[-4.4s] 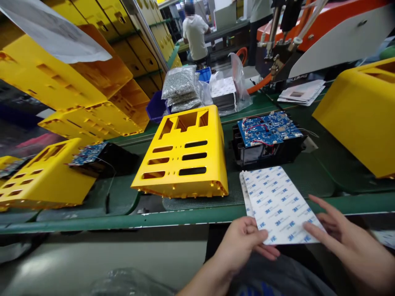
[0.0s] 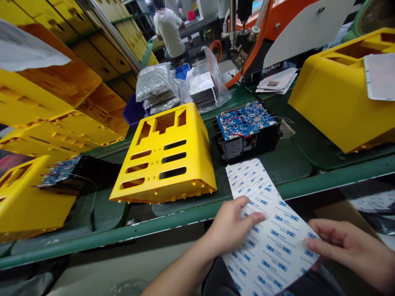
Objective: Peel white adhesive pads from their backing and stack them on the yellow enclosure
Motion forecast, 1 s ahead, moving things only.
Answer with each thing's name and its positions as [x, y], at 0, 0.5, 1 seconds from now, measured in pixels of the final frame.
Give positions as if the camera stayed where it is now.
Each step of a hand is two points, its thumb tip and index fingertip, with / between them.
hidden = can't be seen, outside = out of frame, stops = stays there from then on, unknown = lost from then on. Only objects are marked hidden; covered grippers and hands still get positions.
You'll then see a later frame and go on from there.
right hand: [306, 248]/[305, 255] [295, 247]/[287, 244] [305, 256]/[297, 256]

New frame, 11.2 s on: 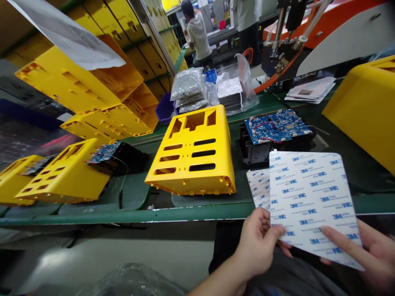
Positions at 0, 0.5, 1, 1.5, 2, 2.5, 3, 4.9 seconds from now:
white adhesive pad: [312, 204] [311, 206] [291, 198] [287, 198] [285, 198] [290, 200] [287, 201] [337, 206]
white 3M backing sheet: [312, 204] [309, 206] [288, 198] [287, 199] [286, 199] [290, 200] [286, 202] outside
left hand: [288, 227]/[277, 224] [285, 222]/[277, 221] [279, 209]/[283, 207] [284, 219]/[290, 213] [284, 217]/[290, 213] [284, 218]/[294, 220] [283, 217]/[293, 223] [306, 215]/[303, 212]

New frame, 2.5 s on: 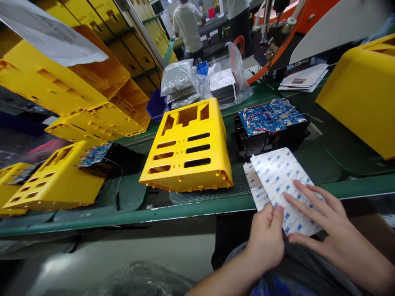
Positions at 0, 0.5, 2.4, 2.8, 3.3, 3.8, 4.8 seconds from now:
white adhesive pad: [286, 189] [283, 190] [332, 192] outside outside outside hidden
white adhesive pad: hidden hidden hidden hidden [254, 188] [259, 191] [280, 189]
white 3M backing sheet: [286, 189] [283, 191] outside outside outside hidden hidden
left hand: [281, 208]/[291, 209] [279, 207]/[289, 211] [302, 203]/[299, 200] [341, 200]/[327, 194] unknown
right hand: [292, 235]/[288, 200] [290, 234]/[284, 204] outside outside/[390, 217] unknown

